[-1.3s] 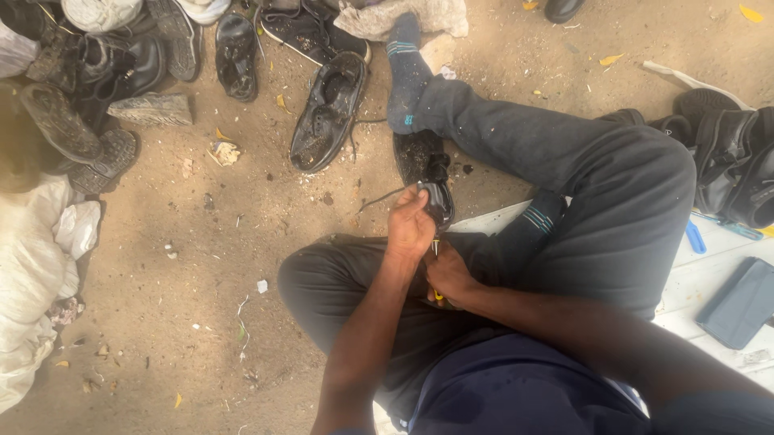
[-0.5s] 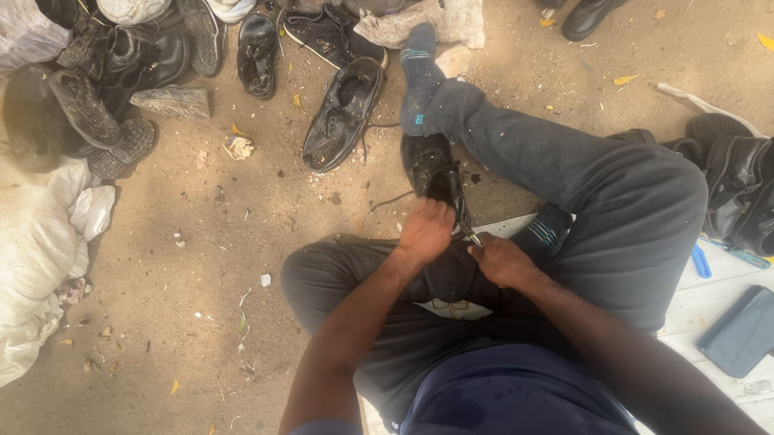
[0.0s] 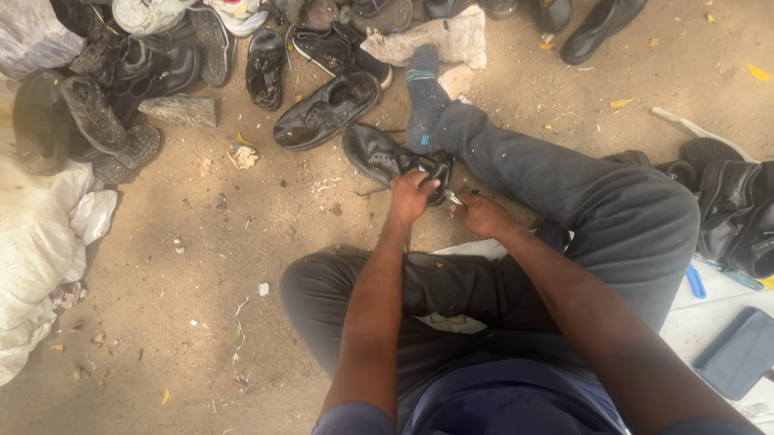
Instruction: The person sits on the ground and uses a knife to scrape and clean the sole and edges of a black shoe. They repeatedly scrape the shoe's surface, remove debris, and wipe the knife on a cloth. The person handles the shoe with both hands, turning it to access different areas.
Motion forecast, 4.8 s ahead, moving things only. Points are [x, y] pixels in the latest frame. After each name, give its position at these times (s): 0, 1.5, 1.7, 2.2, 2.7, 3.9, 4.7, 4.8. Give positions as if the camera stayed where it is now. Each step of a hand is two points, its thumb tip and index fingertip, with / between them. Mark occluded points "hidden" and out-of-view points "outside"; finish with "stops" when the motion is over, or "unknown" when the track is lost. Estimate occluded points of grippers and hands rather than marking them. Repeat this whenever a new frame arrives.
knife with yellow handle: [456, 199] [437, 216] [434, 217] [426, 219] [434, 210] [422, 223] [428, 257] [434, 248]
black lace-up shoe: [393, 161] [380, 166] [380, 163] [382, 168] [368, 188] [382, 196] [386, 201] [385, 195]
left hand: [439, 181]/[432, 179] [415, 165]/[419, 162] [409, 161]/[413, 160] [387, 163]/[391, 158] [407, 188]/[394, 190] [389, 173]/[390, 169] [416, 226]/[388, 231] [412, 209]/[396, 224]
right hand: [451, 204]/[457, 199] [432, 221]/[443, 217] [431, 226]/[441, 216] [426, 225]/[434, 221] [433, 218]/[439, 210] [421, 233]/[428, 232] [433, 265]/[443, 267] [438, 260]/[447, 262]

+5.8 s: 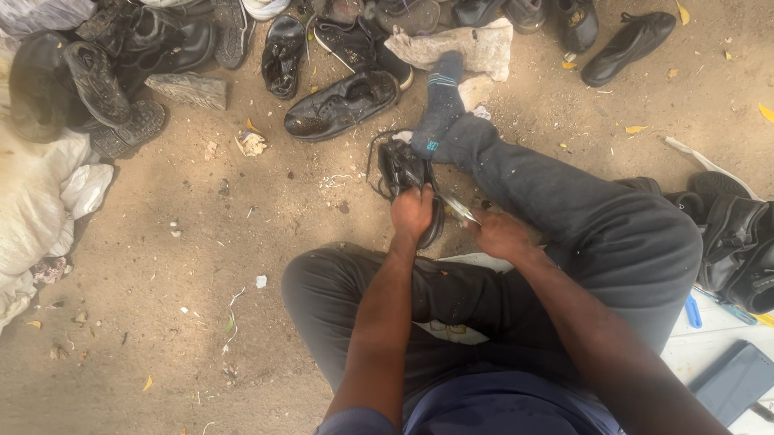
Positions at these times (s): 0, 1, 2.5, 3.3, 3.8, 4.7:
knife with yellow handle: [464, 214] [455, 252] [410, 251] [416, 210] [425, 227] [408, 212]
black lace-up shoe: [408, 181] [406, 184] [412, 207] [410, 185] [416, 187] [423, 173]
black leather shoe upper: hidden hidden [364, 215] [368, 205] [373, 212] [387, 222]
left hand: [428, 185]/[422, 200] [418, 183]/[420, 197] [351, 205]/[337, 202] [393, 184]/[389, 190] [388, 185]/[385, 190] [379, 199]/[362, 197]
right hand: [465, 223]/[473, 222] [457, 264]/[468, 261] [422, 269]/[423, 242] [419, 215]/[419, 195] [433, 237]/[431, 218] [424, 219]/[421, 204]

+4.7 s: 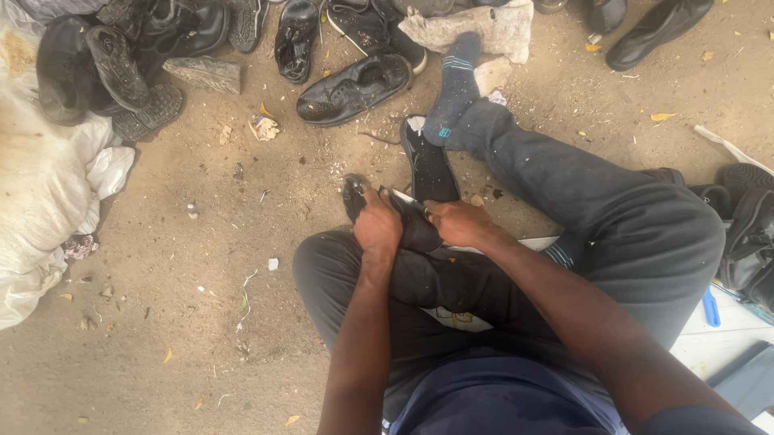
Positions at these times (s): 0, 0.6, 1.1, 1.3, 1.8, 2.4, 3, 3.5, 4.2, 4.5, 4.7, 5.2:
knife with yellow handle: [415, 205] [458, 213] [464, 221] [449, 218] [466, 193] [466, 167] [594, 123] [468, 185] [461, 181] [465, 190] [458, 193] [421, 202]
black lace-up shoe: [431, 169] [420, 189] [420, 189] [420, 189] [420, 189] [420, 189] [421, 193] hidden hidden hidden hidden hidden
dusty black leather shoe: [353, 89] [353, 89] [353, 89] [353, 89] [353, 89] [353, 89] [353, 89] [353, 89] [362, 153] [381, 164] [395, 172] [394, 163]
black leather shoe upper: [393, 215] [383, 227] [368, 191] [365, 198] [360, 197] [434, 212] hidden hidden hidden hidden hidden hidden
left hand: [386, 192]/[368, 189] [341, 201]/[339, 202] [381, 166]/[357, 155] [438, 200]/[412, 165] [374, 196]/[366, 178] [491, 294]/[493, 274] [414, 205]/[401, 209] [165, 56]/[147, 65] [394, 210]/[368, 198] [388, 202]/[384, 201] [403, 209]/[396, 207] [393, 192]/[388, 182]
right hand: [431, 214]/[429, 198] [470, 235]/[468, 214] [474, 236]/[479, 244] [459, 231]/[456, 224] [475, 220]/[473, 209] [472, 198]/[480, 179] [579, 148]/[581, 150] [472, 207]/[478, 192] [467, 204]/[473, 189] [469, 213]/[478, 191] [468, 222]/[471, 206] [435, 218]/[433, 203]

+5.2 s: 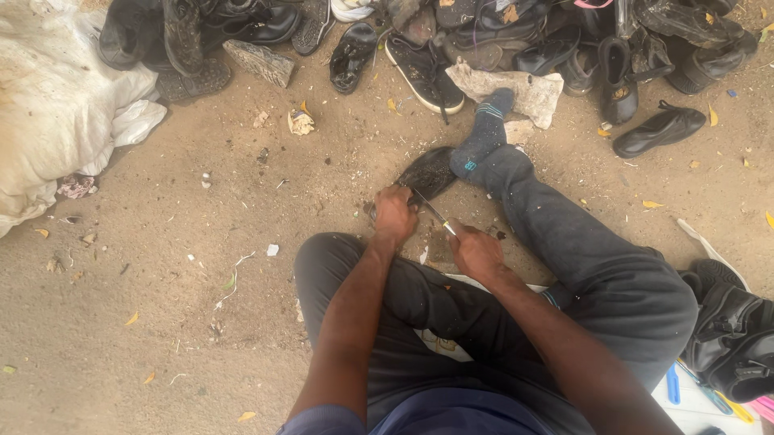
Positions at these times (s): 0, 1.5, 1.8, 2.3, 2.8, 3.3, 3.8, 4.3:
knife with yellow handle: [441, 220] [427, 212] [426, 237] [447, 257] [474, 274] [466, 272] [484, 276] [476, 276]
dusty black leather shoe: [420, 181] [424, 176] [426, 179] [441, 193] [460, 197] [460, 201] [472, 209] [476, 205]
left hand: [415, 207]/[412, 197] [417, 203]/[413, 195] [419, 204]/[416, 199] [452, 227]/[447, 219] [479, 230]/[473, 223] [478, 258]/[475, 249] [507, 250]/[502, 246] [505, 216]/[502, 211]
right hand: [452, 237]/[451, 223] [430, 216]/[428, 223] [429, 253]/[423, 249] [443, 261]/[439, 269] [467, 291]/[461, 285] [465, 276]/[456, 282] [479, 279]/[479, 281] [468, 284]/[462, 287]

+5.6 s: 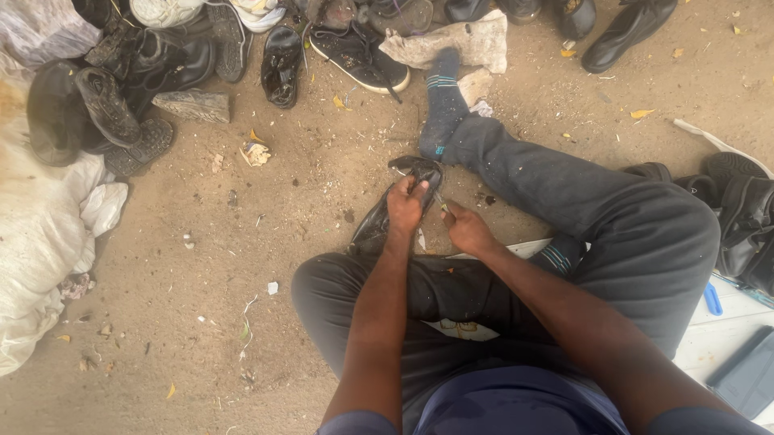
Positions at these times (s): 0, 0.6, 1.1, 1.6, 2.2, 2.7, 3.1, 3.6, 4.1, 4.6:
knife with yellow handle: [443, 204] [434, 232] [438, 214] [437, 230] [426, 252] [450, 241] [469, 240] [467, 259] [456, 258] [442, 251]
dusty black leather shoe: [393, 208] [393, 205] [396, 208] [407, 199] [409, 198] [416, 192] [428, 191] [430, 190] [435, 192] [442, 188]
left hand: [424, 185]/[423, 185] [412, 177]/[412, 174] [421, 174]/[416, 174] [416, 186]/[414, 186] [415, 200]/[388, 186] [438, 205]/[427, 220] [450, 197]/[440, 213] [452, 197]/[441, 212] [431, 184]/[427, 199] [422, 185]/[421, 194]
right hand: [445, 216]/[445, 207] [438, 244]/[439, 237] [443, 221]/[441, 212] [443, 244]/[442, 234] [427, 257]/[431, 251] [450, 247]/[453, 244] [472, 251]/[476, 249] [472, 269]/[477, 265] [458, 273]/[458, 269] [429, 255]/[431, 258]

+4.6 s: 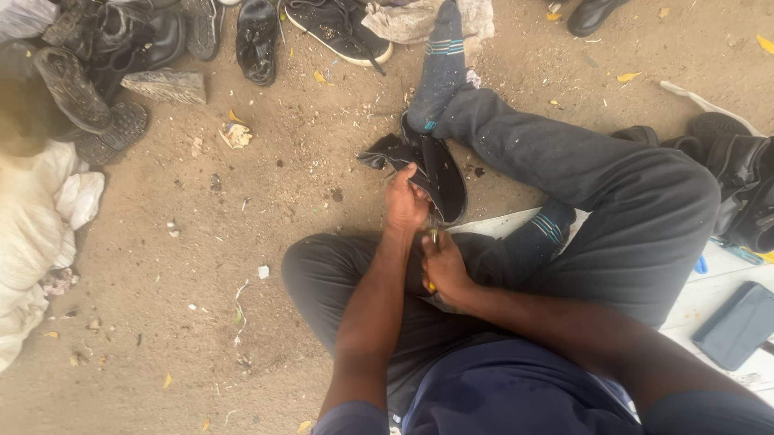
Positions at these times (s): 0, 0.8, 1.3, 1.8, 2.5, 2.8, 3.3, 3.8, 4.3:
knife with yellow handle: [434, 236] [422, 180] [418, 186] [408, 193] [405, 191] [439, 210] [428, 188] [406, 191] [437, 228]
dusty black leather shoe: [433, 173] [419, 180] [417, 174] [420, 173] [421, 162] [428, 164] stops
black leather shoe upper: hidden [354, 176] [354, 175] [355, 172] [360, 182] [359, 211] [355, 210] stops
left hand: [413, 170]/[412, 180] [399, 166]/[371, 154] [396, 164]/[389, 166] [390, 166]/[383, 167] [382, 168]/[375, 166] [324, 192]/[321, 191] [417, 204]/[399, 203] [405, 208]/[398, 208] [404, 208]/[402, 208]
right hand: [422, 241]/[423, 243] [424, 182]/[423, 166] [421, 190]/[418, 179] [415, 201]/[413, 192] [411, 193]/[407, 186] [458, 228]/[452, 212] [443, 202]/[436, 187] [425, 205]/[421, 196] [440, 226]/[436, 221]

